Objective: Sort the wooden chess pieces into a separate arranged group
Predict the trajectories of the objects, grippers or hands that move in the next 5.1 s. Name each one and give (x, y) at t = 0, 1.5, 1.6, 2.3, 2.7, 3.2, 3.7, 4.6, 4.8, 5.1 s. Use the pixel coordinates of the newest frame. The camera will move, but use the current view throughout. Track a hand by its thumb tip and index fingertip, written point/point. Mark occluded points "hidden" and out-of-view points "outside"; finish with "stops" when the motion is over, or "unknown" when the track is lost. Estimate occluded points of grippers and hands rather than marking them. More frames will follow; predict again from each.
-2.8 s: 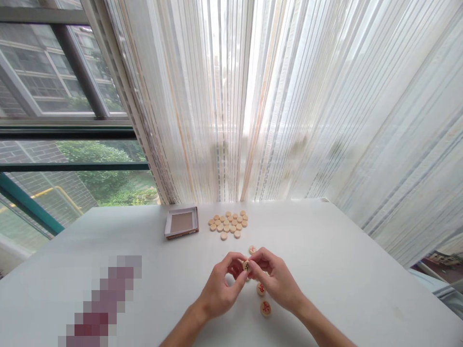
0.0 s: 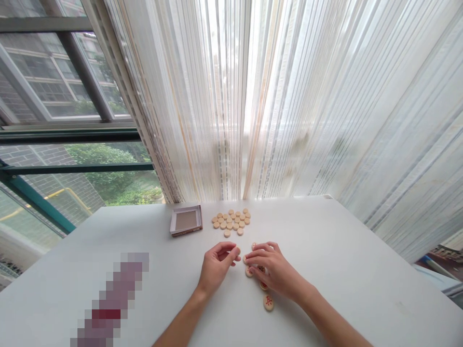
round wooden chess piece with black character: (237, 252) (239, 244) (241, 244) (245, 249) stops
left hand: (239, 248)/(237, 246) (241, 241)/(241, 240) (244, 242)/(243, 241) (248, 246)/(246, 247) (247, 244)/(247, 244) (252, 256)/(250, 246) (252, 257)/(251, 248) (251, 256)/(248, 244) (251, 256)/(246, 248) (249, 264)/(239, 260)
right hand: (251, 268)/(244, 266) (266, 243)/(259, 241) (265, 244)/(258, 242) (263, 246)/(256, 245) (263, 247)/(256, 247) (260, 252)/(256, 247) (260, 252)/(256, 247) (275, 247)/(275, 251) (272, 253)/(274, 255) (271, 253)/(277, 256)

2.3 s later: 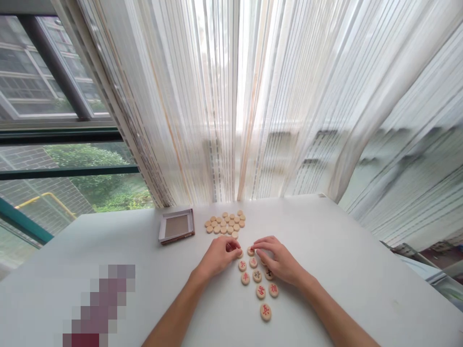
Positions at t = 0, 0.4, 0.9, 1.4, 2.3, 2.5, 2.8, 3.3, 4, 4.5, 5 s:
left hand: (243, 251)/(241, 251) (242, 249)/(242, 248) (247, 262)/(245, 250) (247, 262)/(246, 252) (246, 261)/(243, 248) (246, 262)/(241, 253) (244, 270)/(234, 266) (245, 276)/(234, 270) (246, 271)/(235, 268) (226, 239)/(229, 232) (224, 240)/(224, 242)
right hand: (259, 250)/(251, 249) (258, 251)/(251, 251) (255, 257)/(251, 252) (256, 257)/(251, 251) (270, 250)/(271, 254) (268, 256)/(270, 258) (267, 257)/(273, 259) (270, 267)/(276, 260) (270, 265)/(278, 261) (270, 244)/(279, 254) (268, 245)/(271, 253)

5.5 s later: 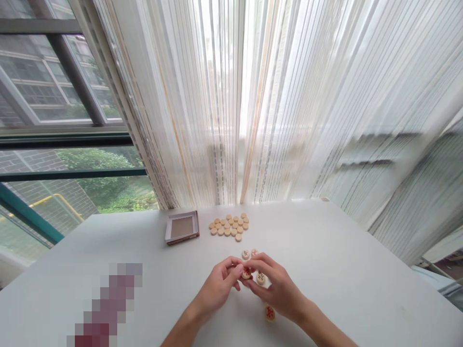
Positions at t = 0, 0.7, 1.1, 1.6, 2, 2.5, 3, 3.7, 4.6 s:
left hand: (245, 264)/(249, 272) (247, 270)/(245, 270) (248, 274)/(247, 265) (251, 277)/(248, 268) (249, 276)/(249, 267) (252, 280)/(251, 270) (247, 273)/(246, 274) stops
right hand: (248, 279)/(242, 271) (251, 280)/(241, 269) (252, 277)/(243, 263) (250, 269)/(245, 266) (254, 267)/(249, 267) (250, 270)/(250, 274) (250, 281)/(247, 277) (252, 274)/(249, 270) (251, 281)/(248, 279)

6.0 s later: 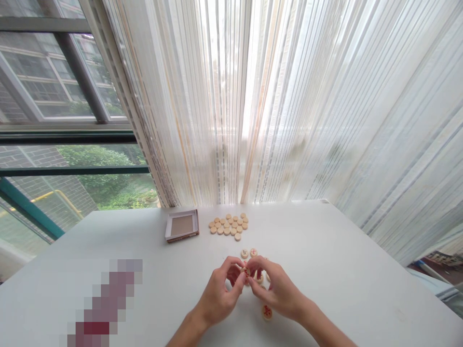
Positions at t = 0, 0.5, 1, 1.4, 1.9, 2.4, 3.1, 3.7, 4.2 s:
round wooden chess piece with red character: (246, 272) (246, 270) (247, 275) (245, 274) (245, 273) (246, 271) (243, 270) (238, 272) (249, 299)
left hand: (248, 275)/(246, 270) (247, 276)/(246, 267) (249, 280)/(249, 270) (246, 272)/(245, 271) (248, 278)/(247, 270) (245, 270)/(246, 270) (245, 270)/(247, 269) (242, 269)/(239, 269) (250, 302)/(249, 299)
right hand: (251, 280)/(248, 277) (251, 276)/(247, 269) (251, 272)/(250, 277) (251, 281)/(247, 278) (251, 276)/(249, 276) (248, 279)/(246, 276) (249, 270)/(247, 271) (262, 256)/(258, 253) (267, 252)/(261, 251)

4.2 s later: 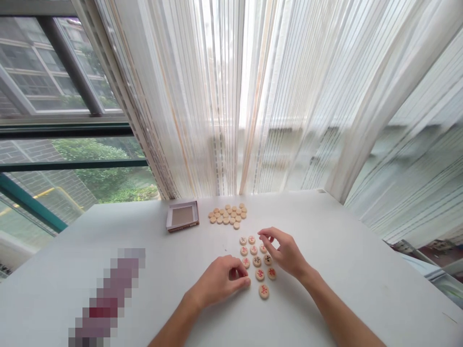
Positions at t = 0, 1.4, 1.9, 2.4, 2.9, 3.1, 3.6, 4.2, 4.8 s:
round wooden chess piece with red character: (237, 226) (237, 226) (239, 233) (242, 242) (246, 247) (258, 238) stops
left hand: (248, 282)/(247, 280) (230, 239)/(235, 231) (229, 243)/(233, 242) (240, 242)/(241, 242) (244, 247)/(246, 249) (245, 272)/(245, 267) (250, 279)/(251, 274) (243, 265)/(249, 262) (248, 273)/(250, 268)
right hand: (264, 238)/(259, 237) (266, 234)/(260, 234) (265, 235)/(260, 235) (250, 259)/(245, 244) (253, 254)/(249, 245) (261, 242)/(258, 235) stops

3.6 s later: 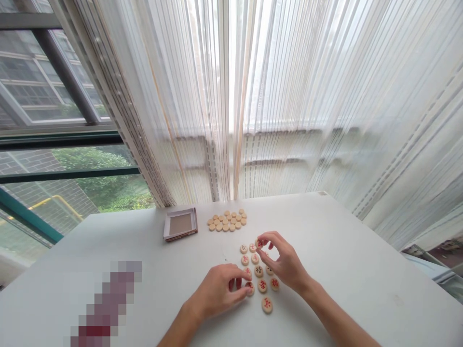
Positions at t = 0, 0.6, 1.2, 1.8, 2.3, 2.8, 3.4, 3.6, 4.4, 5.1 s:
round wooden chess piece with red character: (258, 245) (258, 246) (258, 245) (257, 246) (257, 246) (247, 257) (245, 264) stops
left hand: (251, 291)/(253, 285) (244, 275)/(250, 272) (249, 285)/(252, 279) (249, 284)/(251, 279) (245, 282)/(250, 277) (243, 262)/(244, 259) (246, 262)/(246, 259) (244, 260)/(245, 260) (248, 265)/(246, 257) (248, 266)/(246, 258)
right hand: (261, 250)/(258, 243) (261, 250)/(257, 243) (261, 251)/(256, 245) (260, 252)/(256, 244) (260, 252)/(256, 246) (254, 262)/(251, 255) (248, 271)/(245, 264) (249, 269)/(244, 263) (250, 264)/(246, 260) (251, 261)/(247, 261)

